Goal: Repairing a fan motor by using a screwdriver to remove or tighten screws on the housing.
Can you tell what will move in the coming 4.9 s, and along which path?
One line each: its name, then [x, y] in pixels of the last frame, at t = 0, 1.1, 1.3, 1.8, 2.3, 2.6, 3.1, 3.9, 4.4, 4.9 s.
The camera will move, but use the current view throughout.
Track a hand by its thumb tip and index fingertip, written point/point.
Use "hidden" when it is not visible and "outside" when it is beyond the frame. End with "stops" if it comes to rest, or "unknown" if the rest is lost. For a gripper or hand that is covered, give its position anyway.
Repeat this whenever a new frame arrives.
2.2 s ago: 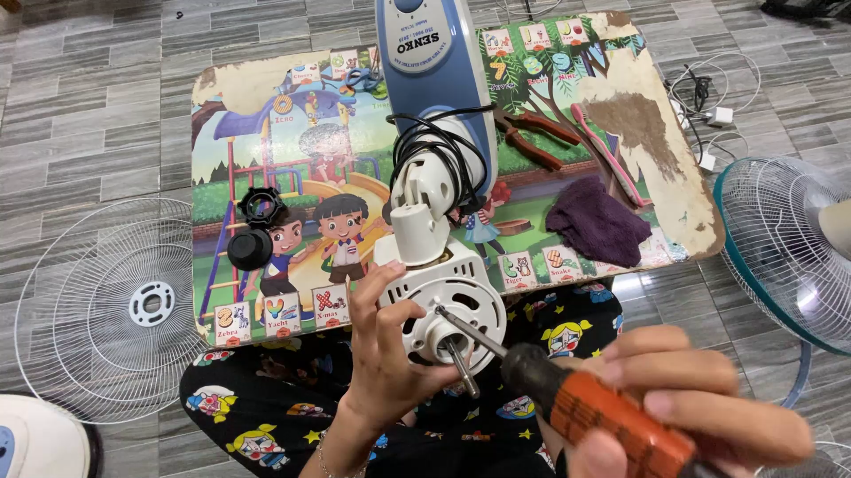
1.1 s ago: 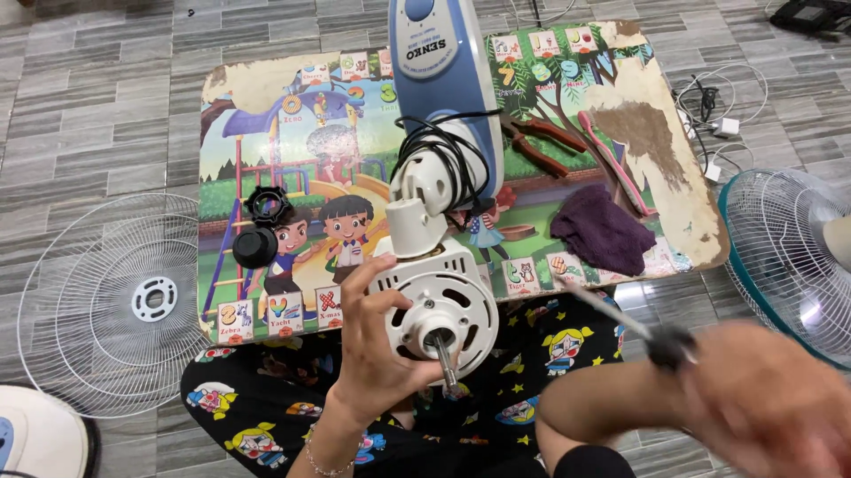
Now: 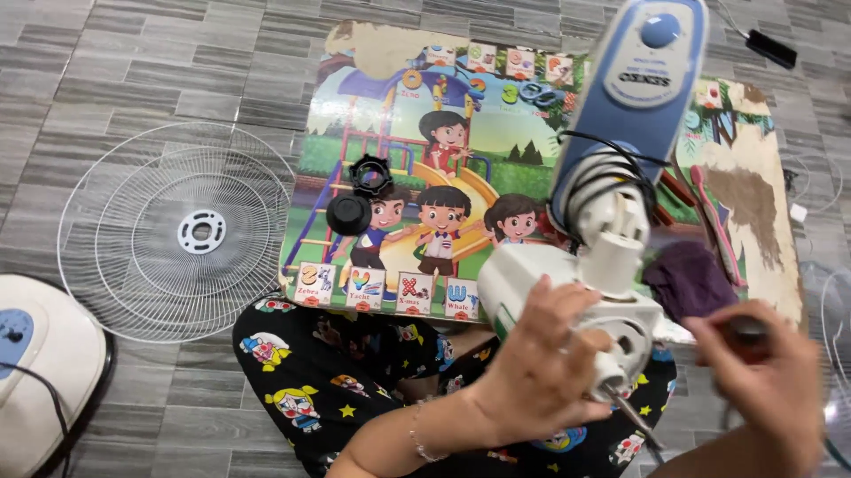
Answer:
orange and black screwdriver: [747, 339] [657, 138] [556, 170] [522, 182] [523, 177] [549, 148] [680, 399] [778, 385] [769, 379] [768, 367]
blue and white fan body with motor: [609, 212] [625, 198] [625, 204] [623, 203] [619, 191] [645, 200] [635, 211] [652, 216] stops
left hand: [613, 401]/[604, 343] [607, 394]/[588, 333] [634, 397]/[611, 332] [634, 402]/[608, 336] [621, 388]/[595, 316] [596, 396]/[578, 297] [584, 384]/[564, 311] [592, 376]/[580, 309] stops
right hand: [693, 333]/[707, 328] [534, 185]/[531, 177] [491, 184]/[490, 177] [480, 204]/[479, 199] [485, 214]/[482, 210] [471, 191]/[467, 173] [660, 397]/[658, 367] [650, 394]/[650, 358] [648, 397]/[643, 356] [645, 394]/[646, 371]

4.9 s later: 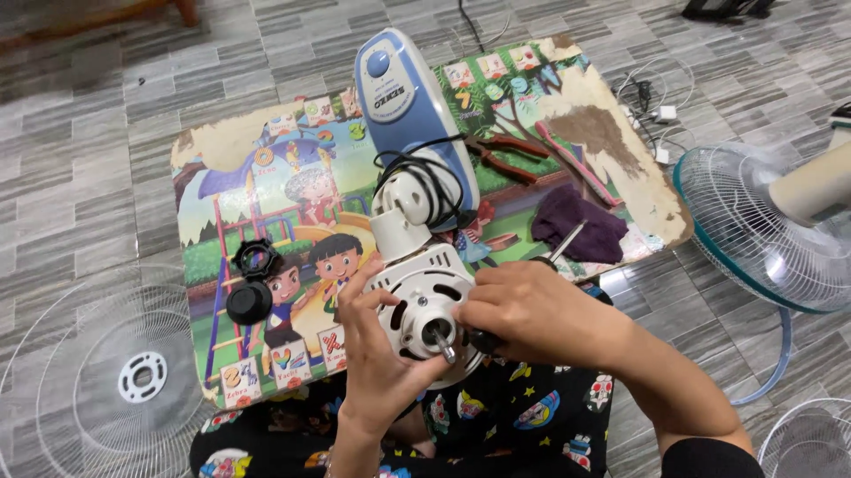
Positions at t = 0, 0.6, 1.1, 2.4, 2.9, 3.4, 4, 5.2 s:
orange and black screwdriver: [543, 266] [480, 309] [481, 320] [577, 282] [566, 285] [536, 366] [530, 340] [521, 369]
blue and white fan body with motor: [410, 199] [400, 199] [393, 207] [394, 195] [394, 197] [390, 200] [385, 197] [374, 208]
left hand: [452, 348]/[396, 301] [444, 339]/[382, 305] [440, 341]/[379, 310] [455, 339]/[397, 299] [456, 339]/[400, 301] [450, 336]/[400, 300] [450, 334]/[398, 300] [422, 339]/[381, 289]
right hand: [485, 336]/[468, 319] [468, 322]/[472, 310] [465, 325]/[459, 315] [719, 246]/[682, 246] [706, 277]/[670, 255] [618, 434]/[608, 377] [632, 404]/[602, 389] [564, 434]/[578, 430]

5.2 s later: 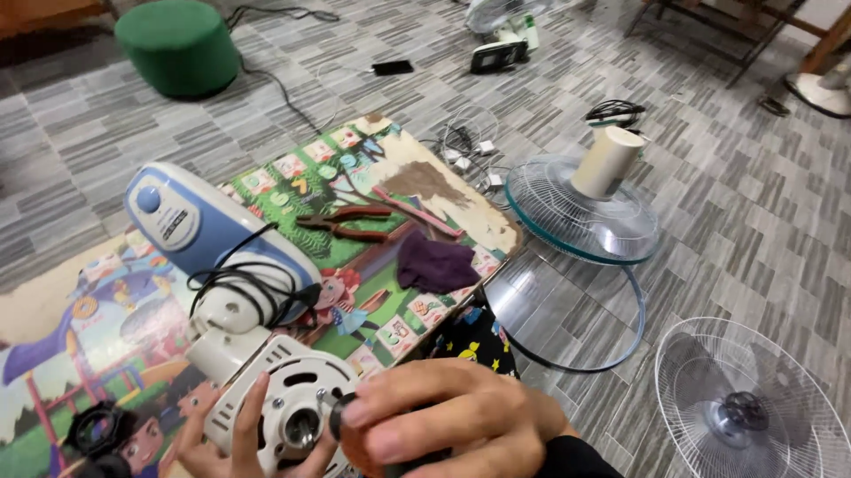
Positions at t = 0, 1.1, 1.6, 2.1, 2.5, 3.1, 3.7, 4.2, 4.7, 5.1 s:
orange and black screwdriver: [366, 432] [424, 385] [443, 380] [457, 391] [462, 393] [445, 381] [469, 380] [449, 371] [395, 346] [375, 343]
left hand: [327, 419]/[263, 385] [314, 405]/[231, 368] [331, 415]/[243, 373] [369, 429]/[295, 373] [375, 420]/[296, 373] [361, 415]/[298, 375] [362, 416]/[320, 379] [352, 416]/[327, 379] [351, 407]/[320, 375] [353, 407]/[323, 376]
right hand: outside/[424, 470] [477, 426]/[487, 352] [506, 406]/[495, 355] [519, 403]/[502, 373] [537, 392]/[490, 358] [513, 374]/[470, 342] [540, 325]/[487, 335] [530, 323]/[476, 337] [430, 418]/[414, 293] [413, 414]/[383, 308]

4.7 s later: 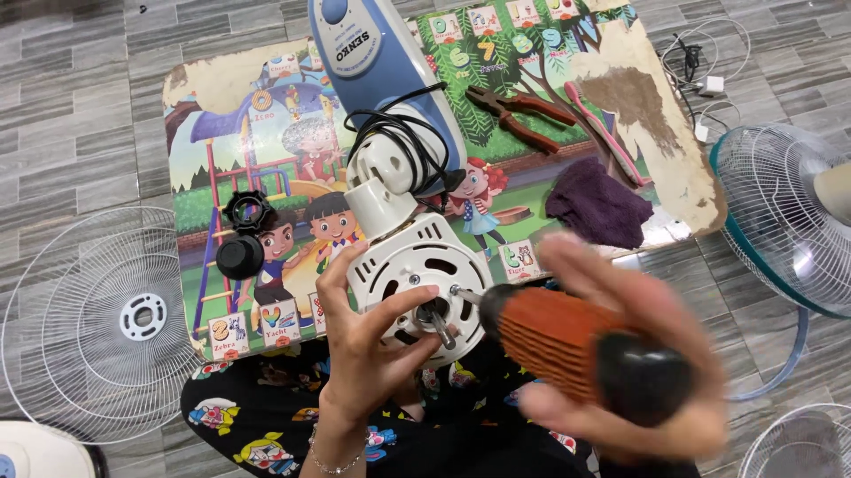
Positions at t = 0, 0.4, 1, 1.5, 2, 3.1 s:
orange and black screwdriver: [552, 339] [547, 345] [558, 369] [563, 361] [601, 353] [580, 354]
left hand: [446, 333]/[431, 292] [448, 333]/[434, 294] [446, 330]/[431, 292] [459, 341]/[439, 291] [444, 310]/[454, 284] [396, 311]/[434, 279]
right hand: [547, 425]/[635, 307] [564, 463]/[581, 308] [543, 449]/[669, 438] [534, 426]/[689, 407] [627, 432]/[710, 386] [552, 441]/[723, 462]

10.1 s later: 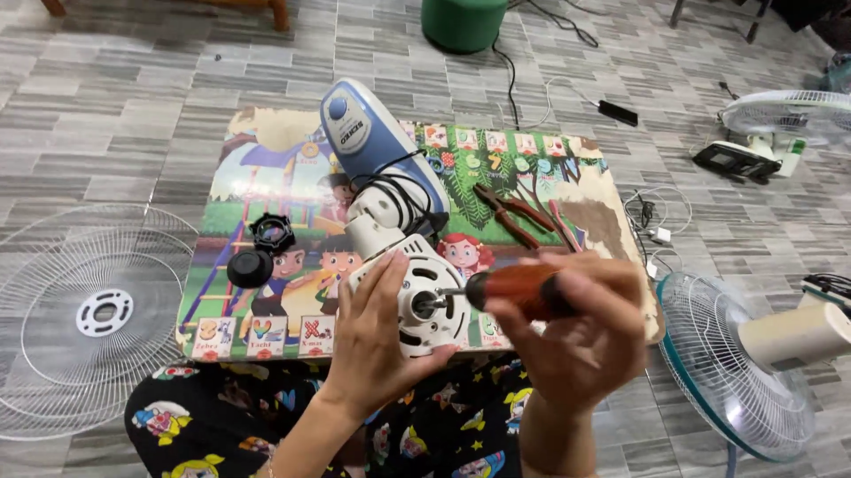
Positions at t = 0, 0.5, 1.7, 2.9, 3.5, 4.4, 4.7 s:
orange and black screwdriver: [512, 289] [516, 258] [498, 270] [499, 265] [505, 262] [507, 243] [509, 283]
blue and white fan body with motor: [383, 210] [372, 206] [373, 199] stops
left hand: [454, 348]/[402, 261] [448, 347]/[416, 281] stops
right hand: [498, 307]/[576, 276] [516, 269]/[598, 229] [539, 286]/[588, 258] [500, 265]/[563, 252] [478, 267]/[559, 238] [517, 242]/[599, 217] [504, 280]/[575, 265]

